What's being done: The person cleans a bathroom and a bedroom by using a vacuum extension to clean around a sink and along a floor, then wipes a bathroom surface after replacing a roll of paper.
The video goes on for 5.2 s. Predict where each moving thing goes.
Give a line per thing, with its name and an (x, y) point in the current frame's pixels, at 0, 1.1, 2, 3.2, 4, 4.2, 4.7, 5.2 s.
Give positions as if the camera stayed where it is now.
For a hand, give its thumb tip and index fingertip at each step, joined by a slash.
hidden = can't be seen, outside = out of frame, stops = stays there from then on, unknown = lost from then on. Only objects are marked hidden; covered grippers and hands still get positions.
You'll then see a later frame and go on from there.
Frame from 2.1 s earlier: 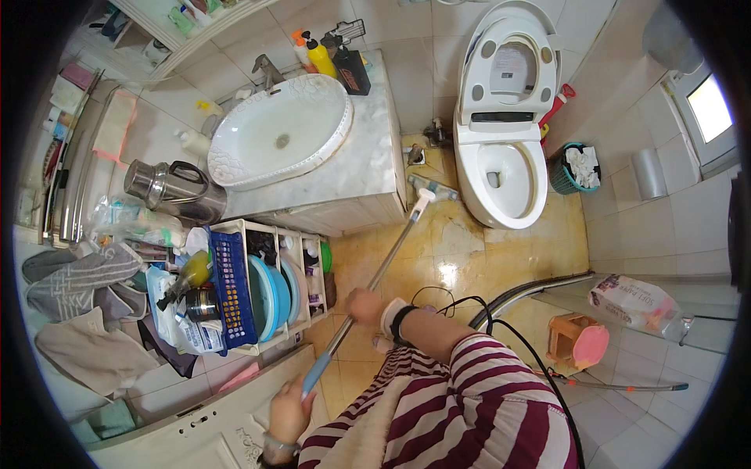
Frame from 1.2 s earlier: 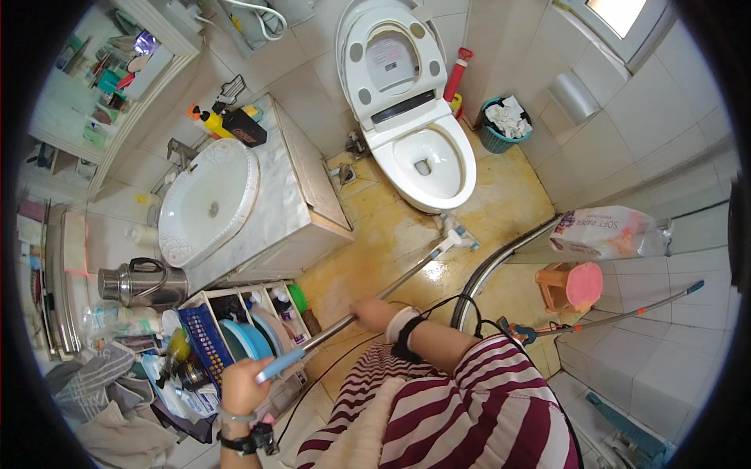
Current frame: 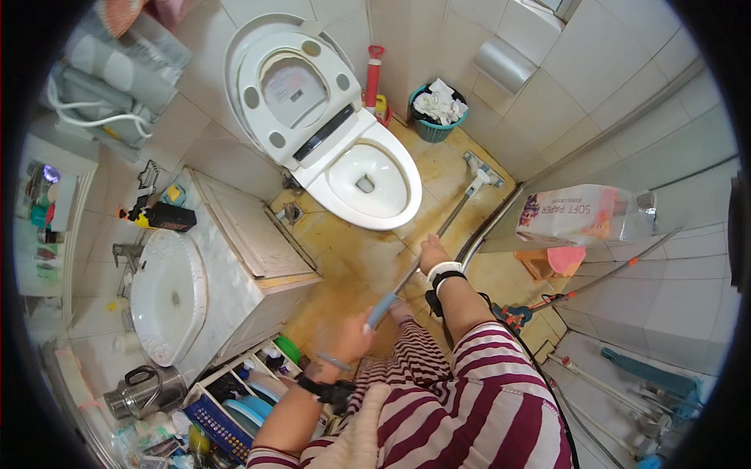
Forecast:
sponge mop with metal pole and blue grip: (437, 236) (430, 236) (454, 222) (396, 252) (328, 380) (359, 358) (314, 397) (310, 349)
left hand: (369, 334)/(371, 315) (327, 327)/(338, 307) (377, 321)/(383, 295) (342, 375)/(339, 349) outside (305, 465)/(299, 442) outside (330, 461)/(313, 442)
right hand: (422, 261)/(420, 250) (410, 261)/(408, 255) (435, 249)/(434, 246) (393, 278)/(391, 269) (326, 398)/(323, 391) (354, 366)/(353, 358) (319, 416)/(316, 411) (329, 361)/(320, 351)

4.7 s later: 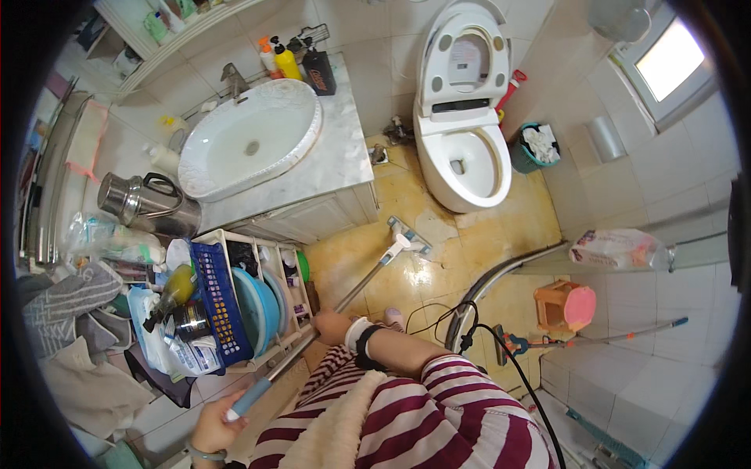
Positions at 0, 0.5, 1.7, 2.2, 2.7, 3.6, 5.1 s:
sponge mop with metal pole and blue grip: (341, 306) (362, 260) (316, 355) (316, 414) (342, 357) (318, 381) (471, 283)
left hand: (249, 424)/(244, 394) (322, 380)/(315, 350) (314, 463)/(303, 446) outside (306, 456)/(298, 437) (259, 467)/(249, 456) (405, 354)/(411, 341)
right hand: (320, 334)/(318, 329) (357, 288)/(352, 275) (327, 368)/(325, 363) (325, 438)/(324, 432) (346, 357)/(345, 351) (313, 385)/(314, 382) (454, 275)/(459, 273)

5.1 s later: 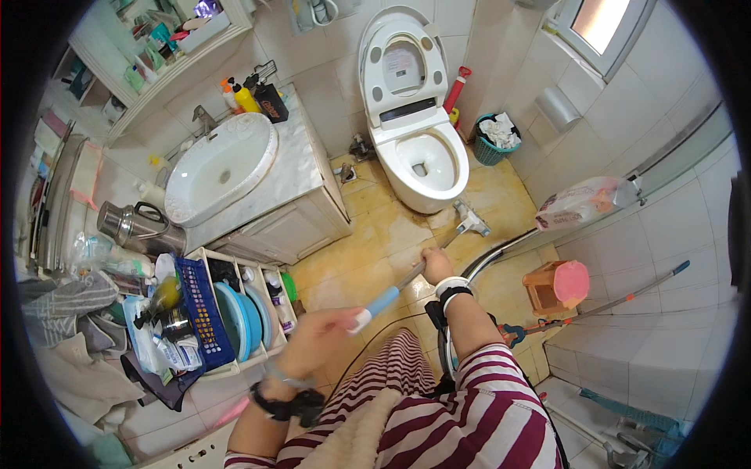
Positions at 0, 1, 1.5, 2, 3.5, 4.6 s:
sponge mop with metal pole and blue grip: (424, 263) (347, 317) (45, 258) hidden (139, 327) (116, 335)
left hand: (345, 326)/(354, 315) (219, 375)/(220, 362) (193, 371)/(193, 358) (172, 380)/(169, 365) unknown

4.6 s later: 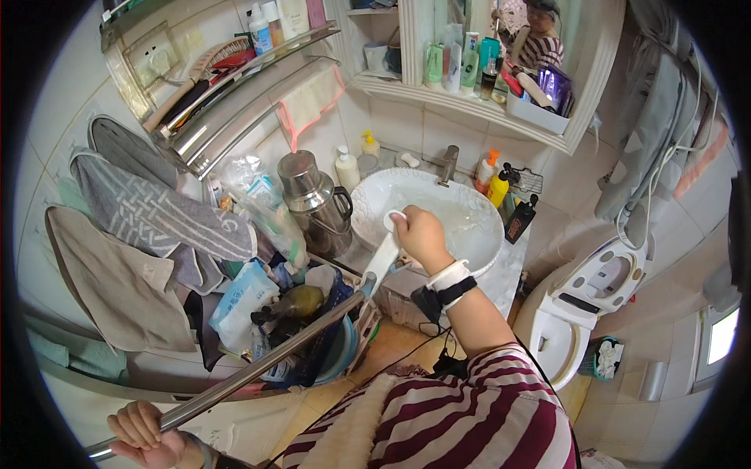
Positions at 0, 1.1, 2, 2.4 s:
sponge mop with metal pole and blue grip: (256, 369) (298, 339) (314, 438) outside
right hand: (392, 219)/(402, 225) (389, 199)/(398, 207) (399, 265)/(409, 276) (369, 369)/(375, 363)

